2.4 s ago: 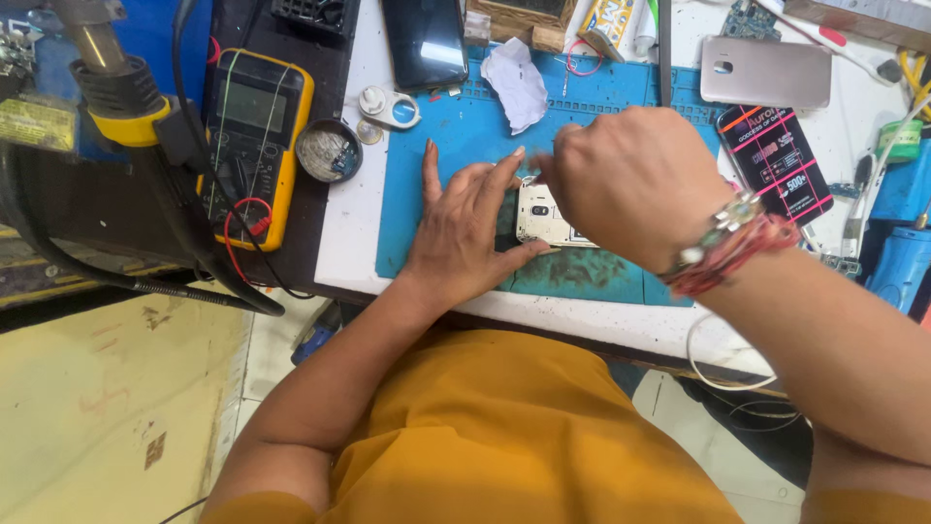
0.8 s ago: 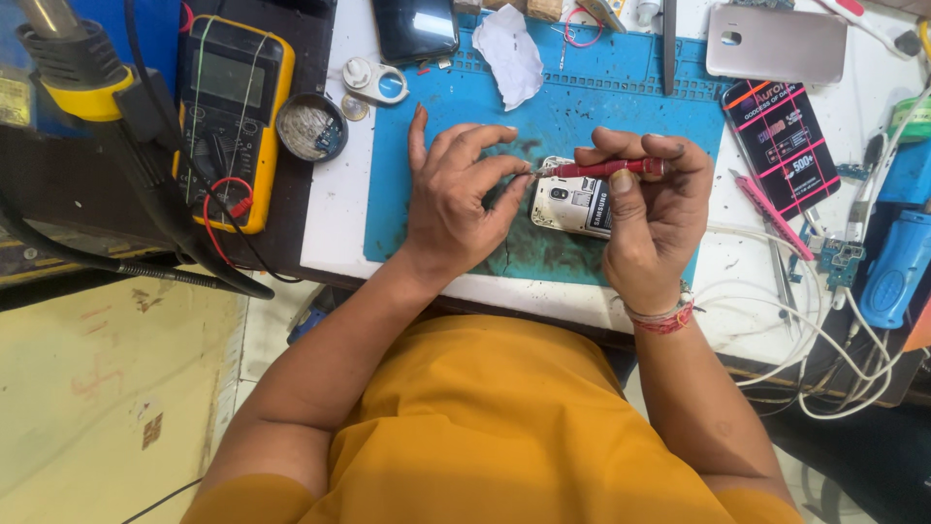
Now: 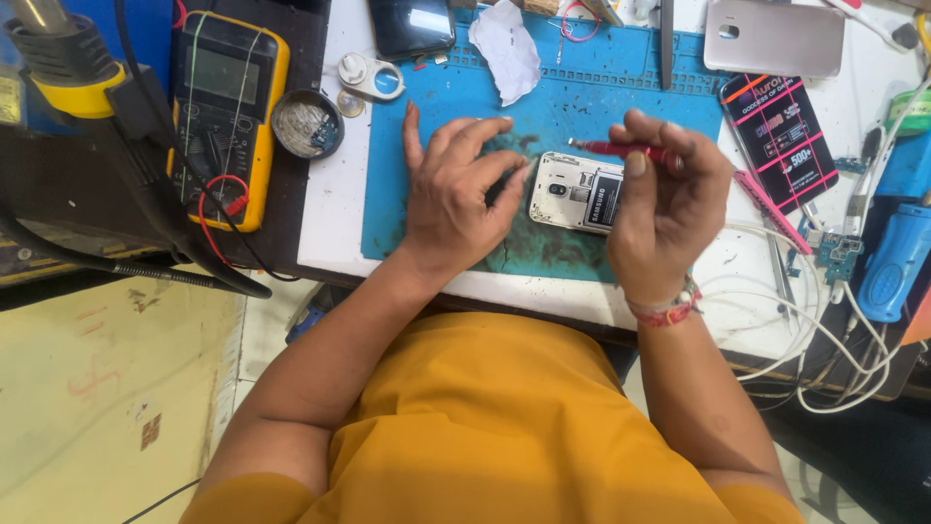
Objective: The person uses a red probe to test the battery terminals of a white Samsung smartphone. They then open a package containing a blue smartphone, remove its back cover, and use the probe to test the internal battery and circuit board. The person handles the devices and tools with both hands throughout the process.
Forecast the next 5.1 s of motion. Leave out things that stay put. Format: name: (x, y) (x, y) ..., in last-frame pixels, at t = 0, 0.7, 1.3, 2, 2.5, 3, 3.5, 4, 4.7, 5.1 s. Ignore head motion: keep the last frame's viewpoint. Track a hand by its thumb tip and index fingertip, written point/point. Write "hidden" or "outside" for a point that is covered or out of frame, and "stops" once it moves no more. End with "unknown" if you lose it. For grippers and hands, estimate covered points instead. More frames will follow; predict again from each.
red precision screwdriver: (626, 151) (615, 105) (598, 159) (586, 177) (578, 203) (571, 204) hidden hidden hidden (639, 167)
white Samsung smartphone: (594, 195) (594, 195) (594, 195) (594, 195) (591, 190) (589, 185) (582, 178) (582, 171) (579, 173) (597, 195)
left hand: (523, 175)/(520, 165) (520, 171)/(518, 142) (523, 171)/(520, 164) (523, 181)/(525, 169) (554, 231)/(552, 119) (556, 228)/(551, 117) (557, 226)/(550, 121) (550, 223)/(550, 118) (556, 228)/(550, 122) (549, 228)/(556, 128)
right hand: (631, 161)/(660, 138) (625, 112)/(650, 87) (615, 168)/(645, 149) (588, 189)/(620, 159) (587, 203)/(593, 171) (565, 214)/(590, 205) (557, 223)/(577, 208) (555, 212)/(602, 214) (559, 208)/(594, 209) (607, 171)/(631, 160)

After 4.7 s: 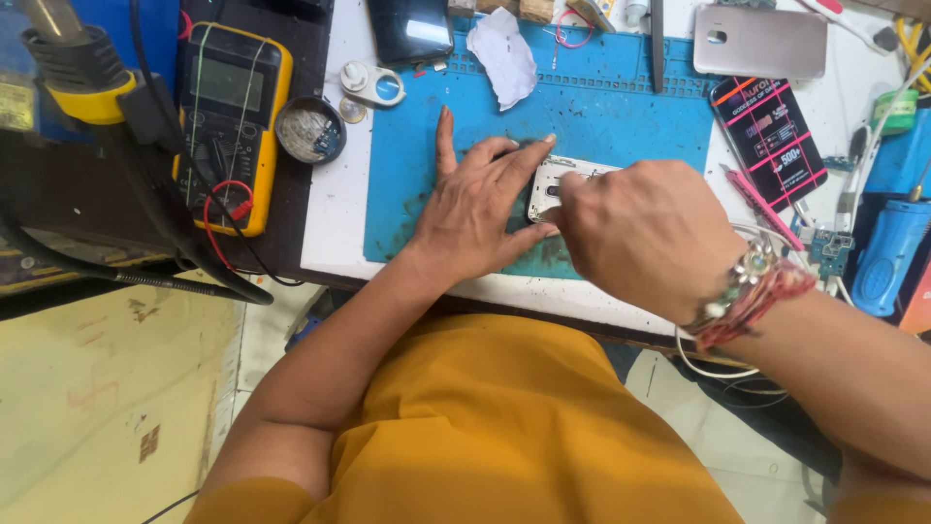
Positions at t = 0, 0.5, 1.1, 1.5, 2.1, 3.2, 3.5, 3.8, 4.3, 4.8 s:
red precision screwdriver: hidden (633, 174) (570, 138) (576, 159) (624, 185) (673, 175) (658, 181) (656, 172) (652, 176) (649, 176)
white Samsung smartphone: (576, 180) (594, 202) (553, 205) (556, 201) (565, 206) stops
left hand: (554, 234)/(547, 133) (547, 235)/(553, 138) (483, 200)/(472, 138) (511, 188)/(498, 167) (556, 194)/(555, 184) (572, 246)/(565, 158) stops
right hand: (558, 214)/(592, 214) (603, 178)/(626, 167) (559, 144)/(588, 118) (580, 164)/(619, 138) (628, 186)/(669, 164) (647, 174)/(681, 160) (659, 186)/(702, 190) (660, 190)/(670, 165) (670, 167)/(718, 186) (652, 176)/(690, 180)

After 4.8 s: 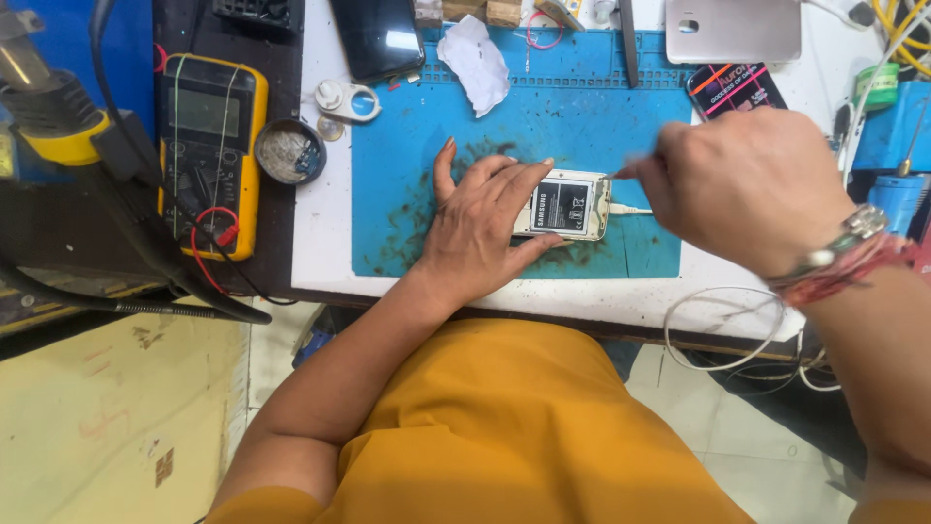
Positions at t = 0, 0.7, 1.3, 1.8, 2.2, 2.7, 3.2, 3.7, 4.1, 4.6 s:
red precision screwdriver: (630, 172) (628, 171) (626, 85) (632, 117) (633, 160) (630, 178) (619, 190) (615, 202) (635, 201) (629, 204)
white Samsung smartphone: (548, 202) (549, 204) (533, 187) (537, 183) (537, 183) (537, 183) (537, 183) (544, 172) (537, 177) (537, 178)
left hand: (558, 248)/(546, 163) (560, 248)/(550, 162) (541, 232)/(531, 144) (549, 185)/(527, 147) (554, 175)/(547, 170) (562, 187)/(555, 180) (562, 196)/(559, 190) (560, 201)/(553, 195) (581, 234)/(570, 184) (576, 231)/(569, 190)
right hand: (632, 171)/(672, 172) (637, 161)/(694, 193) (623, 75)/(658, 38) (650, 118)/(695, 83) (654, 163)/(695, 131) (642, 180)/(681, 159) (619, 191)/(649, 159) (611, 207)/(632, 183) (640, 206)/(659, 167) (629, 206)/(632, 175)

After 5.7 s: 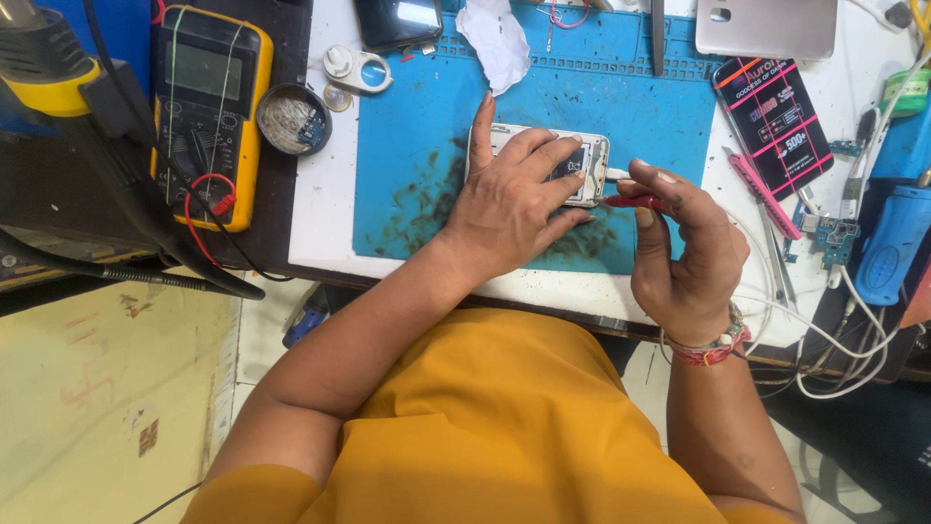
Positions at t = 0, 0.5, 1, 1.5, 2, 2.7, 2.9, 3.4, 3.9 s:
left hand: (583, 221)/(579, 181) (583, 220)/(578, 182) (583, 219)/(579, 181) (587, 214)/(580, 207) (582, 212)/(571, 212) (586, 227)/(582, 187) stops
right hand: (643, 201)/(652, 174) (638, 202)/(649, 179) (638, 204)/(650, 180) (658, 216)/(692, 189) (633, 216)/(670, 193) (646, 207)/(667, 174) (643, 206)/(664, 176) (645, 211)/(670, 181) (646, 213)/(669, 184)

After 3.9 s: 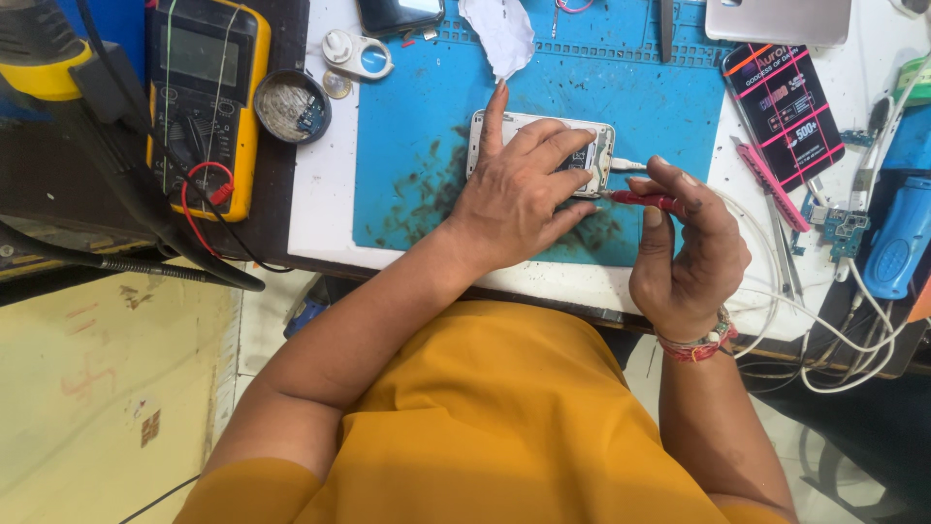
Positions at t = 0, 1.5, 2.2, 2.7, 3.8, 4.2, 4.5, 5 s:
red precision screwdriver: (646, 199) (649, 201) (644, 198) (641, 199) (618, 197) (614, 196) stops
left hand: (590, 212)/(585, 179) (587, 202)/(582, 195) (592, 214)/(581, 179) (591, 214)/(581, 181) (591, 208)/(583, 186) (588, 248)/(575, 202) (577, 277)/(570, 206) (576, 288)/(576, 215)
right hand: (655, 207)/(681, 177) (657, 209)/(702, 169) (652, 204)/(685, 168) (646, 203)/(675, 169) (623, 192)/(638, 183) (626, 204)/(675, 219) (613, 211)/(639, 202) (620, 214)/(674, 228)

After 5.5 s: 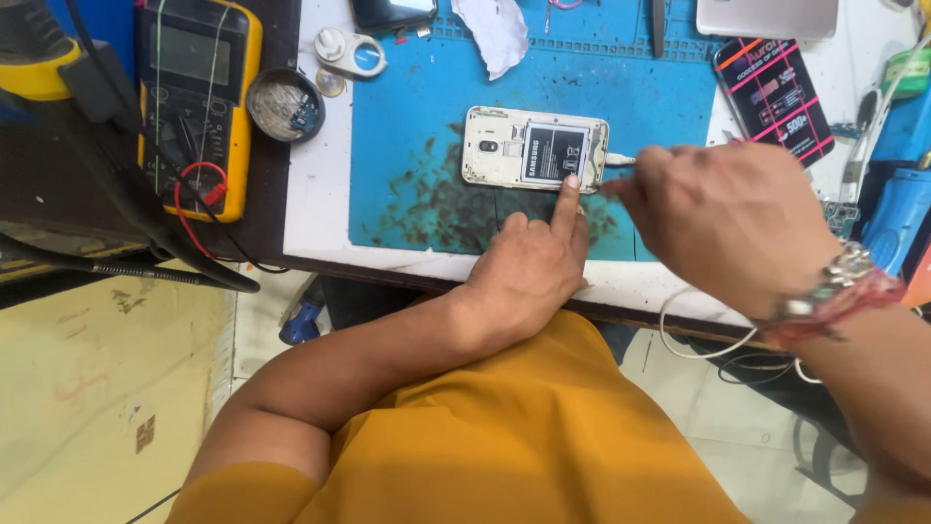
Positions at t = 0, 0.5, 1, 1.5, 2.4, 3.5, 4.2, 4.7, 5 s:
red precision screwdriver: (608, 188) (613, 191) (614, 186) (613, 190) (622, 36) (616, 133) (548, 124) (536, 124) (544, 125)
white Samsung smartphone: (535, 150) (537, 151) (538, 153) (538, 156) (549, 157) (553, 160) (541, 155) stops
left hand: (574, 281)/(573, 211) (574, 282)/(572, 215) (575, 285)/(573, 219) (573, 283)/(572, 221) (530, 204)/(502, 122) (536, 149)/(529, 139) (541, 209)/(491, 76) (541, 205)/(492, 78) (519, 164)/(505, 125)
right hand: (608, 187)/(670, 199) (614, 201)/(654, 205) (621, 183)/(681, 203) (606, 195)/(658, 198) (620, 35)/outside (621, 138)/(667, 109) (555, 126)/(563, 83) (533, 128)/(530, 86) (553, 126)/(564, 88)

